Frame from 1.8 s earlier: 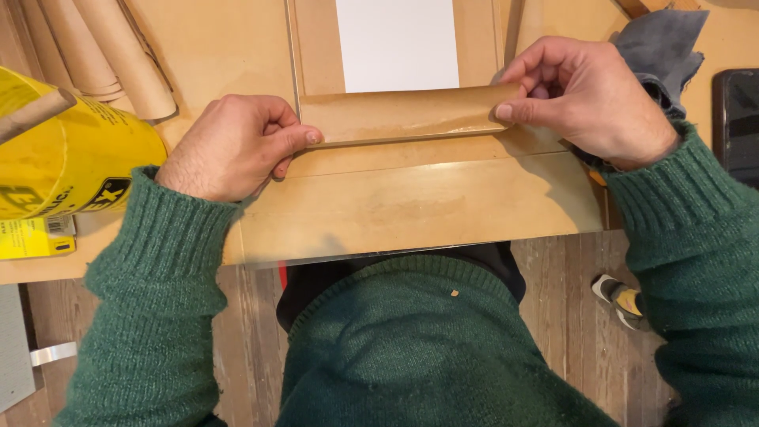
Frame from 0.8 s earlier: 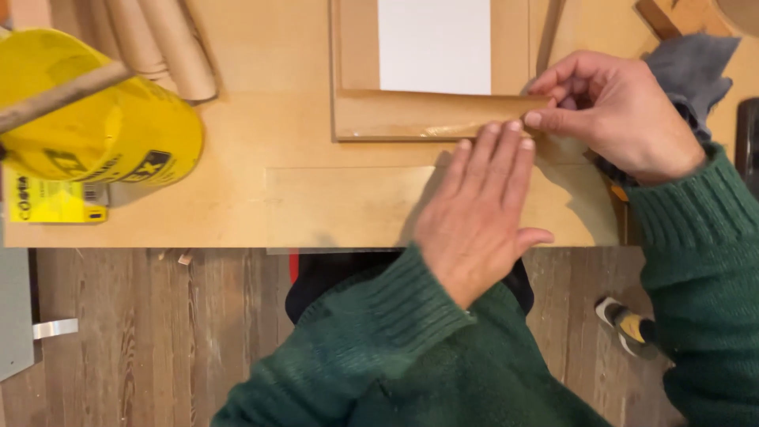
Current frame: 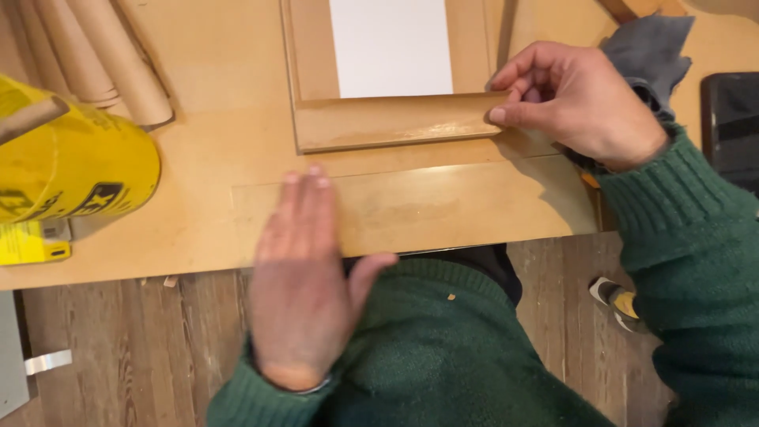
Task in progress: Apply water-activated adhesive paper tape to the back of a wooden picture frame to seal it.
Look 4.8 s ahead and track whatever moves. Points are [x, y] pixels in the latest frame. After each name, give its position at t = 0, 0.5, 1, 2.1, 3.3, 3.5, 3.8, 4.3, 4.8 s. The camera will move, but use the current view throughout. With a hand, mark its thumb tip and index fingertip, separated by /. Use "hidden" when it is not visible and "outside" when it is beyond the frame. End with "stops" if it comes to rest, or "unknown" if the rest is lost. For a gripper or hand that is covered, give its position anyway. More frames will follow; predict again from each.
strip of brown paper tape: [401, 122] [401, 117] [401, 117] [383, 125] [449, 114] [400, 120] [407, 122] [340, 128] [405, 117]
left hand: [388, 254]/[304, 174] [478, 317]/[442, 266] [466, 332]/[431, 307] [374, 271]/[345, 287] [377, 267]/[347, 283] [378, 266]/[348, 285] [378, 265]/[351, 284] [378, 266]/[351, 283] [376, 296]/[366, 295]
right hand: [498, 113]/[498, 88] [496, 118]/[548, 59] [505, 125]/[563, 13] [303, 71]/[302, 6] [352, 147]/[360, 141] [450, 141]/[458, 136] [517, 135]/[543, 132] [363, 146]/[373, 137] [509, 134]/[518, 126]

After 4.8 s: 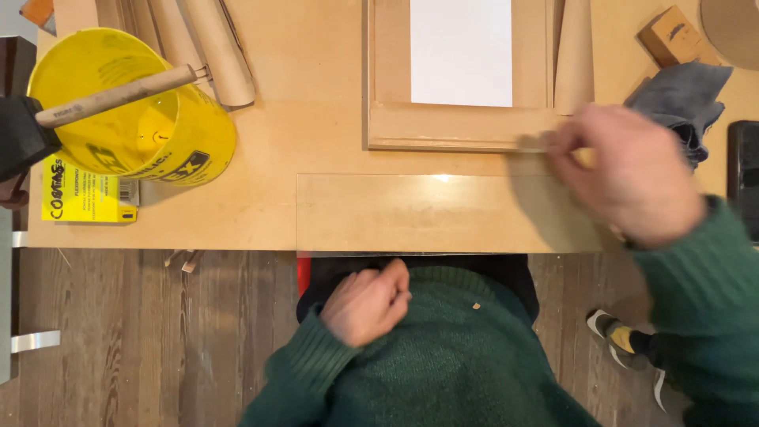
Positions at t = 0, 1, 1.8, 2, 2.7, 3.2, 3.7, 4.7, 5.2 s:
grey cloth: [678, 104] [678, 104] [678, 104] [678, 104] [678, 104] [678, 104] [678, 104] [678, 104] [654, 147]
left hand: [405, 294]/[395, 292] [360, 129]/[346, 140] [362, 135]/[340, 140] [367, 114]/[340, 125] [454, 282]/[438, 280] [424, 298]/[424, 295] [406, 282]/[409, 279] [403, 270]/[405, 272] [411, 278]/[411, 284]
right hand: [553, 154]/[564, 147] [626, 216]/[673, 199] [623, 223]/[674, 206] [620, 223]/[676, 200] [517, 195]/[543, 156] [552, 142]/[589, 121] [549, 135]/[583, 110] [692, 162]/[735, 144] [675, 119]/[703, 126]

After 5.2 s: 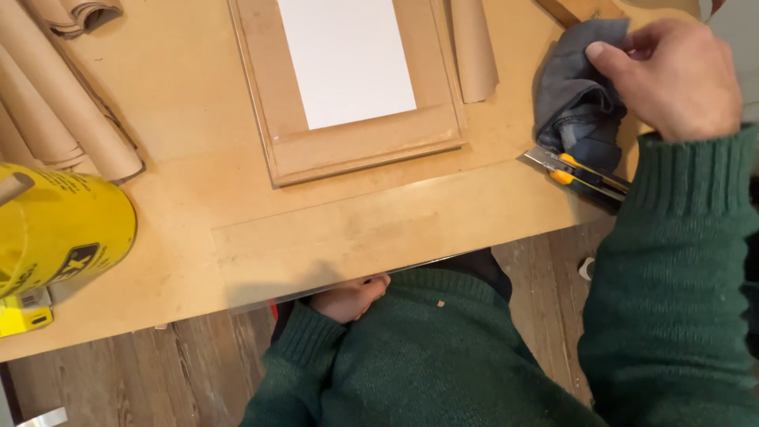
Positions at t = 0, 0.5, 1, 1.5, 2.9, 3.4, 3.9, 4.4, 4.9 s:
grey cloth: [579, 93] [599, 90] [492, 235] [425, 263] [442, 253] [434, 91] [345, 109] [404, 103] [239, 107]
left hand: [385, 280]/[389, 284] [384, 284]/[386, 288] [421, 279]/[411, 215] [412, 273]/[384, 191] [417, 293]/[386, 263] [200, 71]/[207, 116] [219, 52]/[230, 97] [220, 51]/[224, 93] [224, 48]/[233, 99]
right hand: [604, 52]/[636, 50] [621, 83]/[679, 61] [536, 217]/[528, 182] [457, 260]/[443, 174] [438, 271]/[442, 188] [439, 90]/[460, 38] [361, 118]/[363, 59] [419, 107]/[420, 56] [269, 115]/[257, 56]

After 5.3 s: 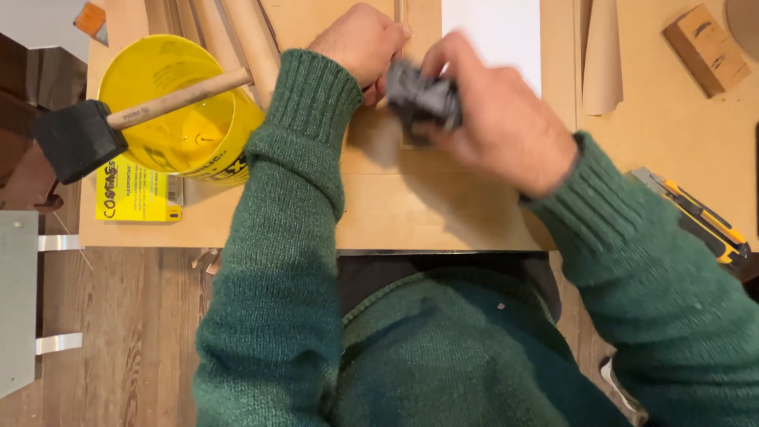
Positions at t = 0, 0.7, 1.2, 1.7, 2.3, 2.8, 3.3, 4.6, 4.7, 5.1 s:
grey cloth: [422, 100] [585, 130] [597, 129] [611, 134] [415, 144] [401, 193] [563, 146] [720, 85] [746, 109] [746, 109]
left hand: [406, 28]/[393, 69] [412, 24]/[398, 64] [409, 25]/[392, 65] [414, 24]/[397, 64] [409, 23]/[394, 64] [407, 26]/[393, 66] [411, 24]/[396, 65] [381, 1]/[384, 30] outside/[376, 4] outside
right hand: [420, 127]/[435, 70] [580, 163]/[595, 104] [563, 159]/[602, 116] [595, 161]/[625, 116] [431, 142]/[432, 112] [408, 187]/[412, 160] [564, 174]/[572, 129] [695, 84]/outside [649, 60]/outside [600, 26]/outside

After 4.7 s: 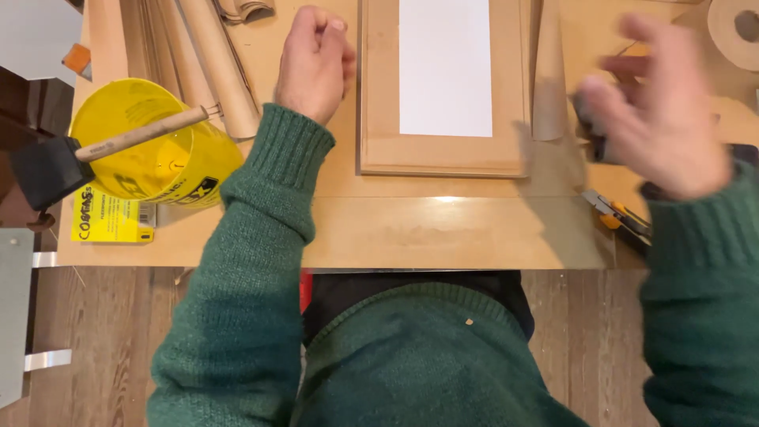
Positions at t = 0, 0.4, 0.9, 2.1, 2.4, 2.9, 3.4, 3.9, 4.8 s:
strip of brown paper tape: [445, 154] [445, 154] [445, 154] [305, 386] outside outside [420, 230] outside outside
wooden picture frame with white backing: [445, 66] [445, 66] [445, 66] [453, 235] [429, 381] outside [519, 316] [522, 171] [435, 70]
left hand: [337, 29]/[342, 42] [323, 21]/[326, 11] [330, 23]/[329, 7] [401, 132]/[383, 77] [439, 314]/[421, 245] [524, 393]/[499, 293] outside [421, 195]/[432, 165] [372, 48]/[343, 31]
right hand: [589, 89]/[639, 23] [547, 57]/outside [578, 44]/[595, 24] [641, 416]/[548, 284] outside/[562, 426] [544, 390]/[504, 275] [613, 368]/[570, 274] [615, 228]/[594, 175] [490, 90]/[532, 143]

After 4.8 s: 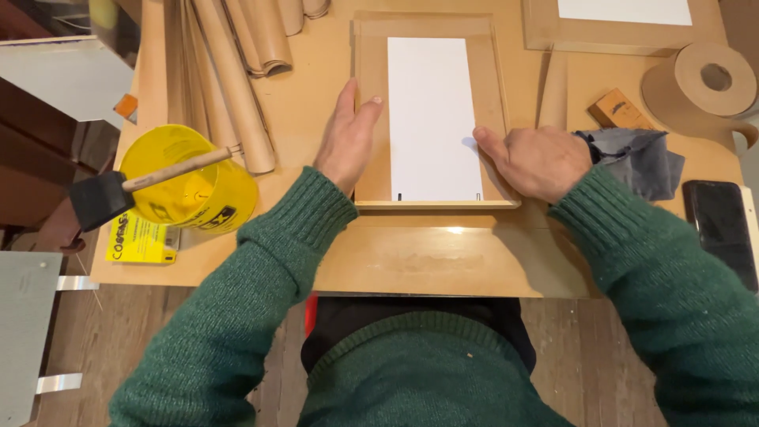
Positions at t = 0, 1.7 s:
left hand: [378, 97]/[353, 82] [368, 114]/[354, 79]
right hand: [482, 133]/[523, 179] [492, 36]/[495, 38]

